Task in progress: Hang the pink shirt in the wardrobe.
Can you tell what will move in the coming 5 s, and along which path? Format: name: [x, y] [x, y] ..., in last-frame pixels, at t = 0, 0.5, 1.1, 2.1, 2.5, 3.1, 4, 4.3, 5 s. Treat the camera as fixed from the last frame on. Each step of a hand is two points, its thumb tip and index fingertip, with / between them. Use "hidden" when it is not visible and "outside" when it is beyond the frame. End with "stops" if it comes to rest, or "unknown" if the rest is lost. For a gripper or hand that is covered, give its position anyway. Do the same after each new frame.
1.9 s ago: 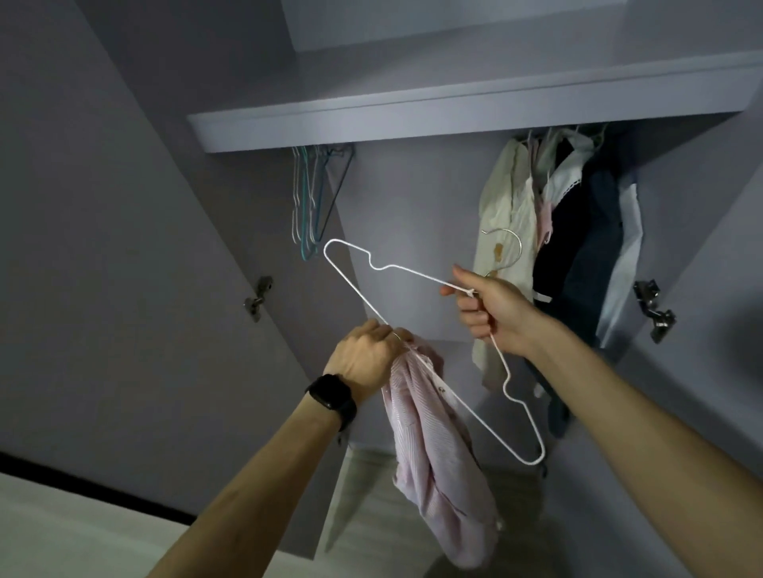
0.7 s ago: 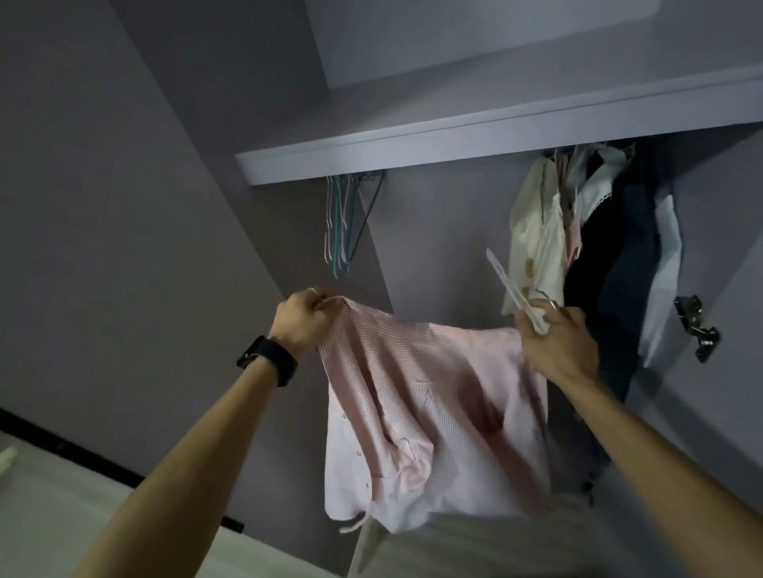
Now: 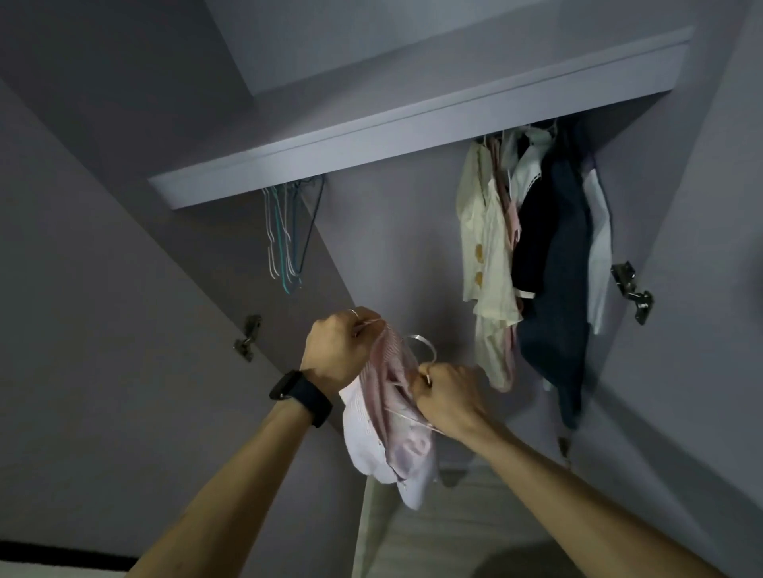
pink striped shirt: [389, 417] [380, 428] [358, 394] [324, 402] [326, 425] [315, 456] [373, 416] [367, 409] [375, 404]
white wire hanger: [411, 387] [405, 377] [370, 241] [282, 272] [305, 298] [256, 293] [336, 294] [262, 290] [295, 287]
left hand: [377, 323]/[380, 321] [395, 346]/[379, 325] [330, 228]/[321, 227] [265, 286]/[267, 300] [273, 317]/[275, 312] [280, 303]/[280, 314] [352, 319]/[350, 322] [305, 319]/[300, 321] [328, 311]/[326, 313]
right hand: [418, 372]/[433, 396] [396, 336]/[400, 366] [426, 362]/[437, 349] [345, 354]/[354, 354] [344, 308]/[358, 313] [321, 331]/[337, 333] [369, 296]/[368, 292] [415, 325]/[420, 293] [412, 279]/[411, 280]

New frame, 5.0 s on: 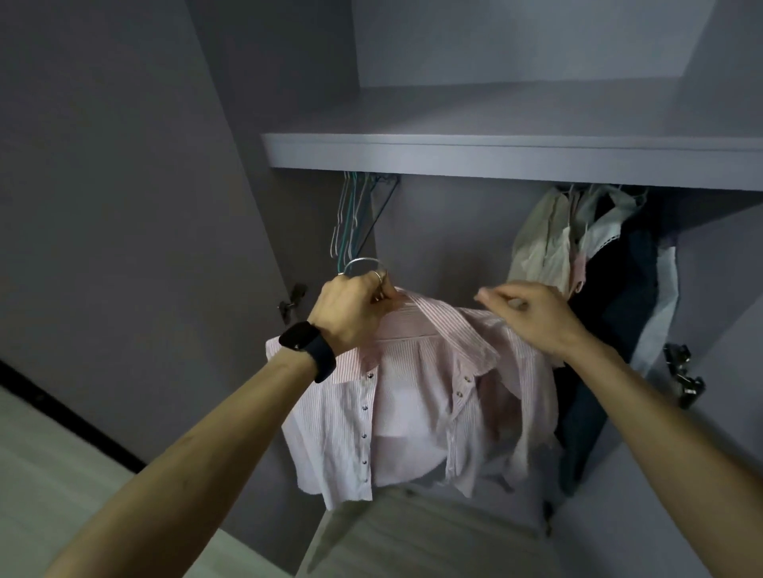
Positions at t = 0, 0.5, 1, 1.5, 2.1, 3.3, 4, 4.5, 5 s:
pink striped shirt: [411, 399] [404, 411] [409, 405] [414, 396] [438, 365] [486, 307] [515, 318] [505, 298] [520, 305]
white wire hanger: [372, 269] [392, 269] [383, 261] [428, 262] [465, 237] [530, 191] [577, 189] hidden hidden
left hand: [394, 300]/[392, 301] [412, 298]/[407, 299] [406, 296]/[404, 296] [434, 300]/[433, 296] [421, 218]/[431, 203] [438, 174]/[440, 135] [440, 168]/[441, 132] [441, 176]/[440, 138] [520, 318]/[540, 268]
right hand: [479, 295]/[475, 297] [439, 322]/[459, 310] [446, 299]/[457, 285] [460, 316]/[459, 308] [474, 286]/[481, 282] [528, 219]/[539, 220] [553, 239]/[582, 220] [541, 236]/[555, 223] [592, 419]/[609, 392]

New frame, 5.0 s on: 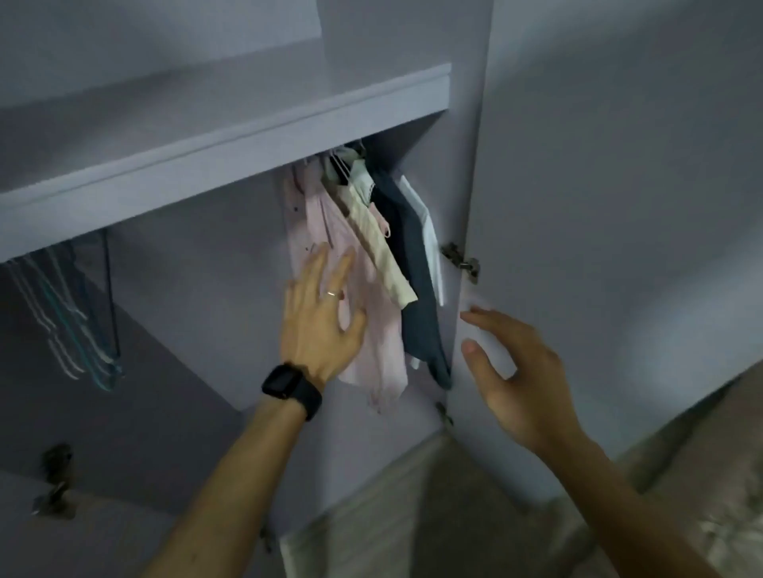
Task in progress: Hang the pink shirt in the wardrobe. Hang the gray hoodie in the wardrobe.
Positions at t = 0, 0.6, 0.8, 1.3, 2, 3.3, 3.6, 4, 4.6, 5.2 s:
gray hoodie with black lettering: hidden outside outside outside outside outside outside outside outside [516, 485]
left hand: [359, 302]/[346, 249] [639, 510]/[666, 480] outside outside outside unknown
right hand: [468, 348]/[464, 318] outside outside outside outside unknown

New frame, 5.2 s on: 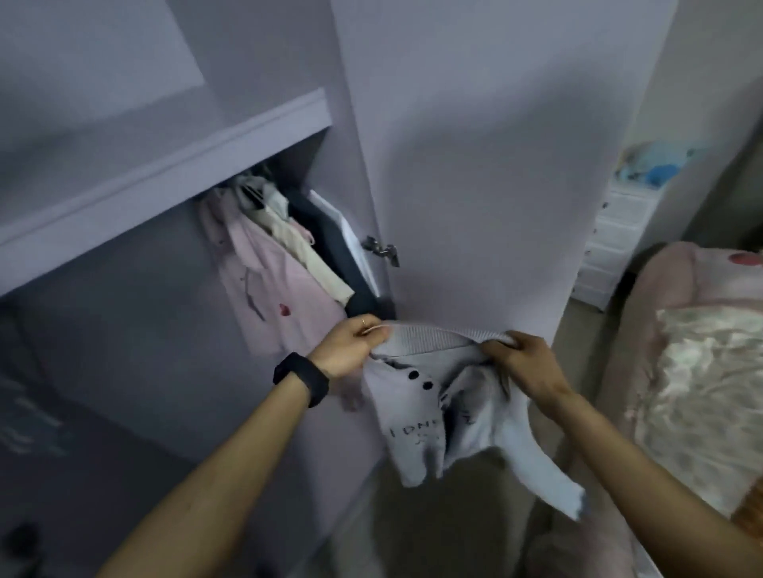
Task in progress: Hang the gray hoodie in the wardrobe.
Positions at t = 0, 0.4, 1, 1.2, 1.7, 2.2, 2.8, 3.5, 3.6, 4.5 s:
gray hoodie with black lettering: [447, 399] [326, 393] [277, 382] [269, 368] [266, 379] [206, 412] [159, 452] [125, 528] [112, 557] outside
blue wire hanger: hidden [17, 365] [17, 365] [17, 365] [17, 365] [17, 365] [17, 365] [17, 365] [17, 365] outside
left hand: [389, 329]/[392, 337] [265, 374]/[272, 380] [203, 377]/[206, 366] [181, 393]/[199, 381] [141, 376]/[138, 398] [70, 373]/[84, 391] [9, 409]/[20, 441] outside outside outside
right hand: [485, 347]/[496, 364] [358, 309]/[359, 325] [326, 311]/[322, 313] [302, 308]/[299, 315] [240, 298]/[239, 300] [245, 339]/[231, 344] [168, 396]/[182, 392] [141, 417]/[146, 413] [114, 441]/[112, 427] [24, 421]/[29, 419]

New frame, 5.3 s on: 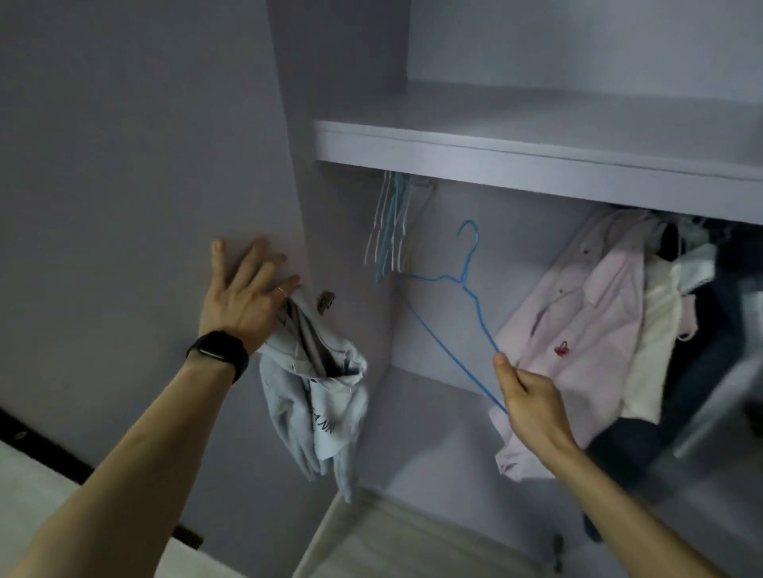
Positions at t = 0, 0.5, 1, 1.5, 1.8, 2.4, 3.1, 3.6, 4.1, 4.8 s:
gray hoodie with black lettering: [316, 393] [382, 462] [408, 504] [372, 436] [387, 430] [452, 418] [473, 416] [439, 442] [450, 426] [452, 422]
blue wire hanger: [453, 310] [456, 363] [471, 380] [543, 350] [487, 299] [525, 316] [493, 275] [476, 328] [467, 322] [488, 337]
left hand: [270, 297]/[291, 273] [386, 367]/[410, 337] [383, 382]/[409, 379] [385, 339]/[399, 336] [399, 304]/[395, 323] [351, 264]/[363, 249] [466, 313]/[470, 282] [478, 329]/[469, 333] [465, 307]/[455, 320] [485, 321]/[473, 332]
right hand: [495, 354]/[517, 397] [517, 454]/[556, 510] [482, 361]/[489, 378] [595, 350]/[592, 382] [530, 317]/[517, 321] [535, 309]/[539, 335] [486, 249]/[502, 294] [523, 352]/[535, 383] [569, 372]/[584, 346] [538, 386]/[530, 367]

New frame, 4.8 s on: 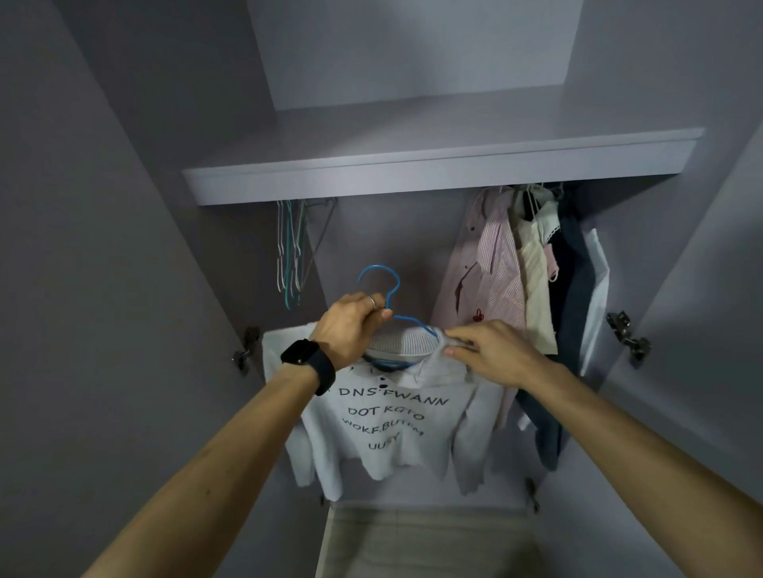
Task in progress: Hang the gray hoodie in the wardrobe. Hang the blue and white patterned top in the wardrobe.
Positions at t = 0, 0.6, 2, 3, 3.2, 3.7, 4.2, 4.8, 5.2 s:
gray hoodie with black lettering: [387, 405] [431, 426] [444, 295] [482, 293] [482, 293] [482, 293] [482, 293] hidden hidden
blue wire hanger: [391, 322] [419, 313] [459, 203] [487, 205] [487, 205] hidden hidden hidden hidden
left hand: [385, 309]/[378, 322] [356, 290]/[364, 251] [369, 219]/[354, 179] [463, 336]/[447, 295] [508, 388]/[493, 346] [561, 428]/[565, 385] outside unknown
right hand: [445, 349]/[437, 335] [472, 341]/[475, 337] [468, 223]/[475, 229] [588, 322]/[577, 314] [603, 378]/[592, 363] [666, 501]/[673, 488] outside unknown

